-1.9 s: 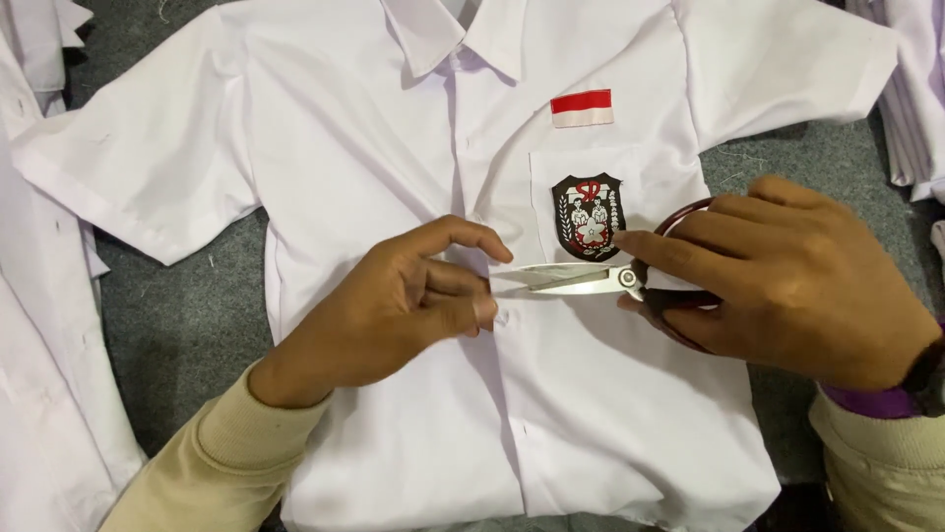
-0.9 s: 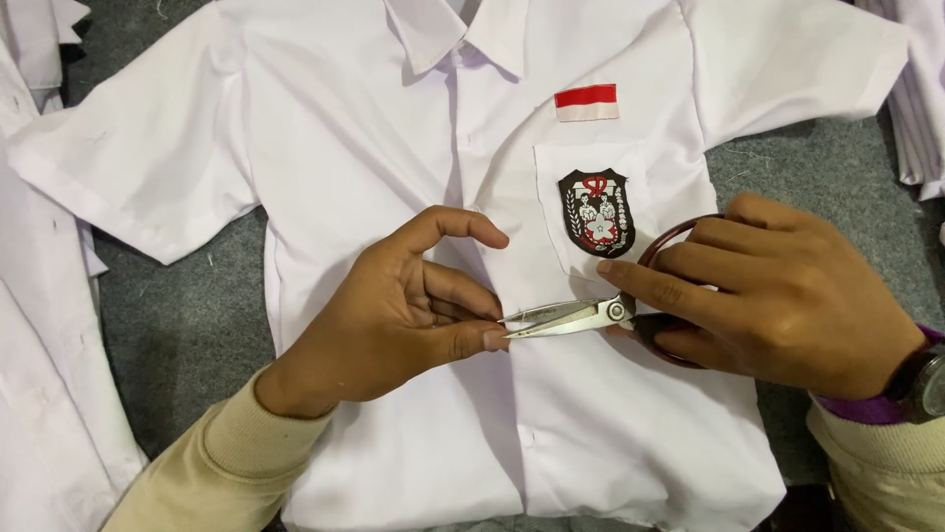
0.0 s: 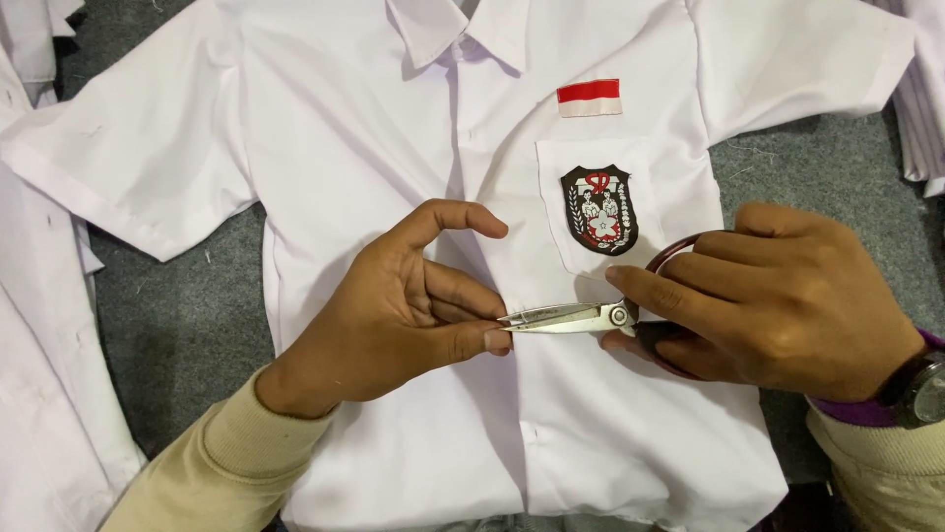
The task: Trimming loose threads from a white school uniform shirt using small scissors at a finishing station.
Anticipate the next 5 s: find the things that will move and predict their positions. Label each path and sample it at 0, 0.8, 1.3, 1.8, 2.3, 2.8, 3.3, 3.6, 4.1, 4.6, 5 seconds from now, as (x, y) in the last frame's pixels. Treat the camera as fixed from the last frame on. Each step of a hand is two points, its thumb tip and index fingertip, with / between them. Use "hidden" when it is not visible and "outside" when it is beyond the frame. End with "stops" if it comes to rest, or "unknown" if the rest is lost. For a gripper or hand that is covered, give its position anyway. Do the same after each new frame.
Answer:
small scissors with dark red handles: (626, 315) (622, 316) (617, 316) (619, 312) (616, 314) (616, 314) (626, 317) (662, 291) (617, 294) (610, 313) (600, 305)
left hand: (507, 342)/(504, 242) (511, 363)/(506, 248) (517, 351)/(513, 298) (521, 352)/(509, 279) (518, 352)/(504, 267) (519, 353)/(508, 277) (518, 349)/(517, 301) (513, 341)/(515, 309) (482, 324)/(490, 294) (487, 307)/(471, 311) (482, 305)/(478, 307)
right hand: (623, 322)/(618, 271) (608, 328)/(617, 276) (601, 322)/(616, 275) (618, 310)/(622, 271) (614, 312)/(620, 268) (615, 313)/(620, 270) (625, 317)/(623, 266) (641, 300)/(655, 251) (616, 331)/(612, 263) (645, 350)/(593, 271) (624, 332)/(584, 277)

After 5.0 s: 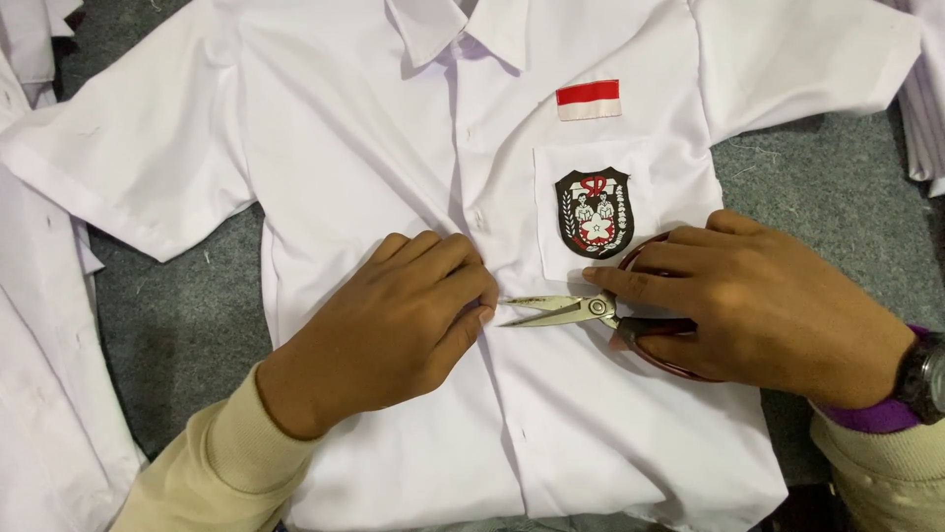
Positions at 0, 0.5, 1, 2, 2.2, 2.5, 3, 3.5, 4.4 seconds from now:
small scissors with dark red handles: (604, 307) (598, 314) (583, 318) (564, 325) (563, 325) (589, 315) (605, 300) (623, 299) (619, 299)
left hand: (485, 306)/(481, 309) (486, 306)/(480, 314) (485, 307)/(483, 311) (476, 306)/(479, 318) (474, 306)/(478, 317) (352, 255)/(346, 268) (482, 334)/(472, 334) (503, 338)/(487, 352) (503, 346)/(496, 355)
right hand: (628, 334)/(588, 279) (618, 337)/(583, 289) (595, 341)/(571, 291) (568, 347)/(557, 296) (567, 351)/(558, 298) (597, 334)/(578, 280) (618, 315)/(597, 262) (646, 306)/(616, 259) (622, 302)/(607, 253)

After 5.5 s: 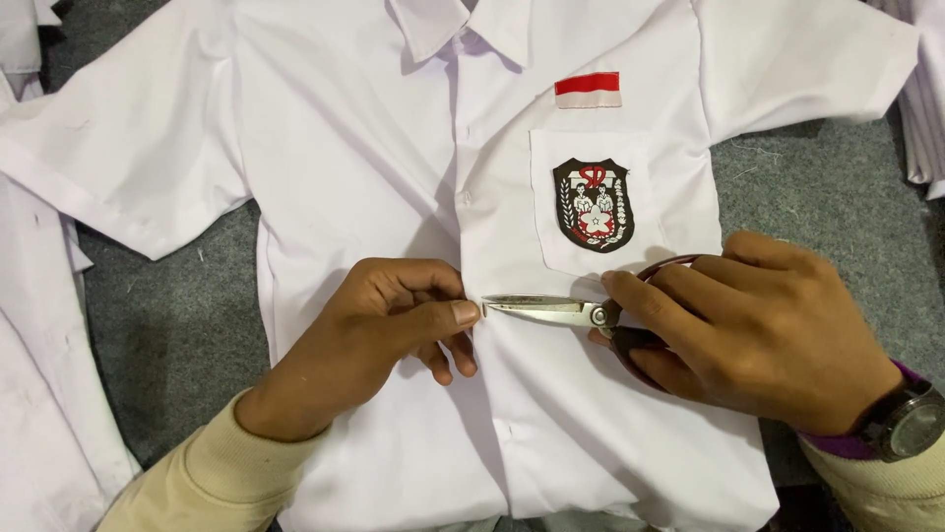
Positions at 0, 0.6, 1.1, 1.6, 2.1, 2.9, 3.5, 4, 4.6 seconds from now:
small scissors with dark red handles: (605, 315) (594, 312) (584, 315) (580, 314) (574, 314) (572, 316) (568, 316) (607, 298) (607, 321)
left hand: (475, 312)/(477, 332) (497, 323)/(474, 336) (501, 326)/(467, 344) (500, 329)/(483, 342) (499, 327)/(489, 336) (500, 330)/(491, 340) (501, 333)/(493, 343) (504, 342)/(495, 346) (501, 350)/(500, 341)
right hand: (623, 322)/(622, 282) (601, 317)/(602, 278) (591, 322)/(590, 270) (590, 319)/(586, 269) (585, 305)/(573, 267) (583, 310)/(573, 271) (577, 314)/(572, 273) (590, 311)/(592, 261) (613, 308)/(593, 265)

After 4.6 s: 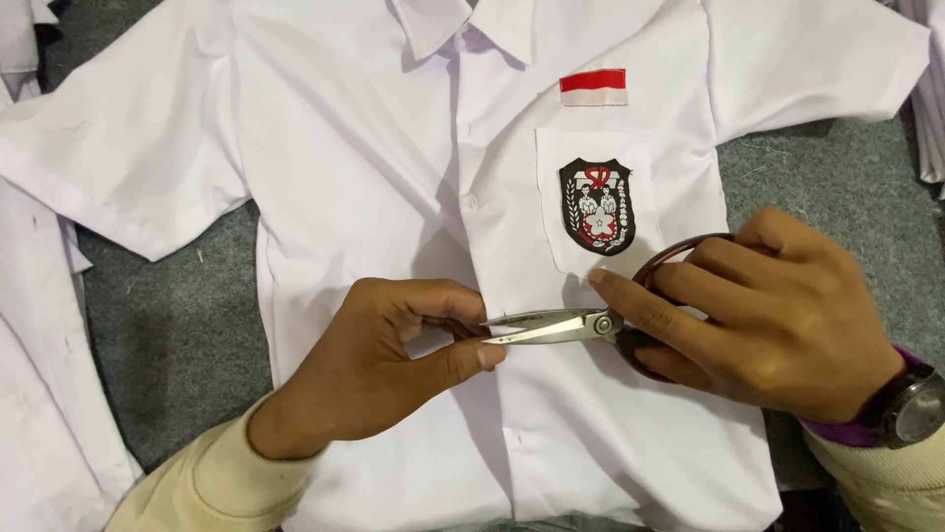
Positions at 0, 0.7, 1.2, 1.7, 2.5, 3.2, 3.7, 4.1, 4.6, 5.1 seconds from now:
small scissors with dark red handles: (610, 324) (607, 325) (604, 330) (613, 332) (615, 314) (591, 315) (593, 321) (587, 317) stops
left hand: (502, 353)/(501, 343) (498, 357)/(500, 330) (502, 360)/(498, 337) (499, 353)/(496, 330) (478, 318)/(488, 310) (467, 310)/(463, 303) (459, 309)/(461, 308) (465, 306)/(463, 304) (458, 311)/(460, 294) (455, 309)/(455, 308)
right hand: (616, 311)/(595, 267) (617, 328)/(604, 272) (609, 317)/(598, 277) (615, 320)/(603, 277) (623, 317)/(607, 278) (611, 319)/(592, 284) (616, 324)/(601, 289) (605, 324)/(593, 285) stops

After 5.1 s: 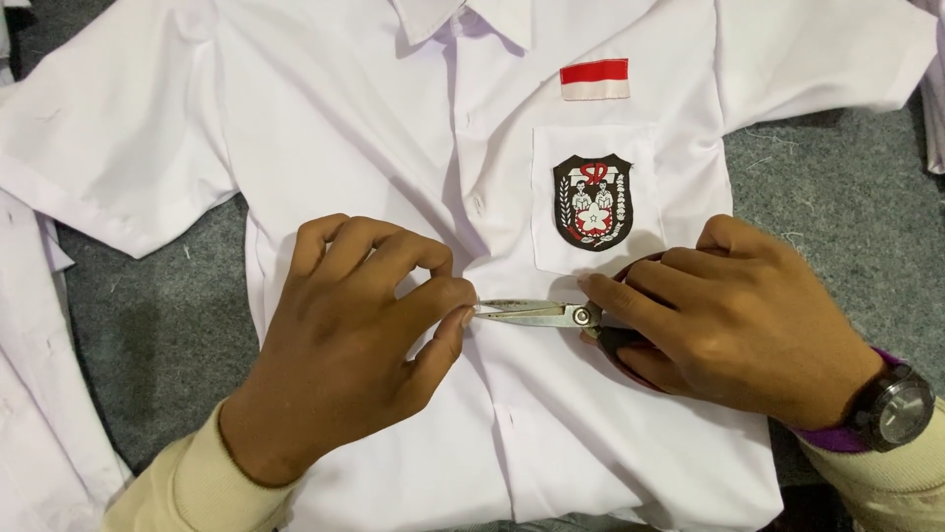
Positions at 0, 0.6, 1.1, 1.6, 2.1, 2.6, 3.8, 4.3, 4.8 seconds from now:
small scissors with dark red handles: (588, 316) (579, 319) (559, 320) (550, 320) (546, 322) (547, 326) (584, 317) (560, 323) (544, 323)
right hand: (610, 320)/(597, 284) (595, 323)/(586, 287) (563, 321)/(564, 284) (538, 332)/(555, 287) (540, 333)/(553, 289) (541, 333)/(552, 293) (605, 326)/(583, 284) (555, 333)/(557, 291) (551, 336)/(544, 292)

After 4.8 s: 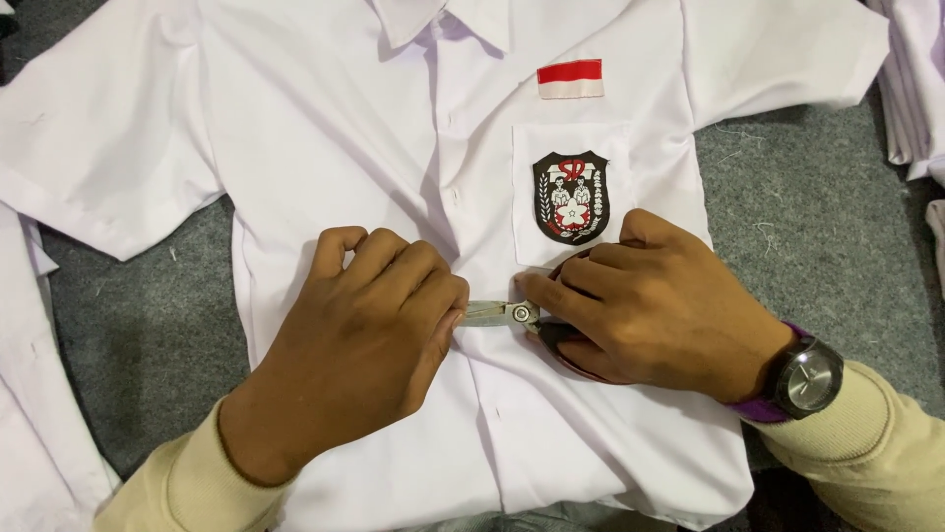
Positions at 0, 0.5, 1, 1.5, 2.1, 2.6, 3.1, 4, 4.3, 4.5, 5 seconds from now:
small scissors with dark red handles: (529, 313) (523, 316) (592, 266) (716, 122) (632, 156) (653, 137) (670, 128) (766, 94) (837, 81) (839, 105) (934, 128)
left hand: (449, 302)/(437, 309) (452, 300)/(435, 315) (220, 203)/(232, 211) (462, 318)/(430, 217) (463, 349)/(466, 220) (471, 440)/(525, 292) (477, 475)/(516, 329) outside/(513, 497) (356, 302)/(384, 228) (255, 149)/(243, 99) outside
right hand: (536, 325)/(528, 283) (535, 323)/(527, 285) (593, 280)/(586, 231) (687, 159)/(717, 80) (633, 198)/(631, 120) (637, 187)/(657, 104) (645, 174)/(673, 97) (731, 144)/(783, 47) (843, 122)/(892, 45) (881, 120)/(904, 81) outside

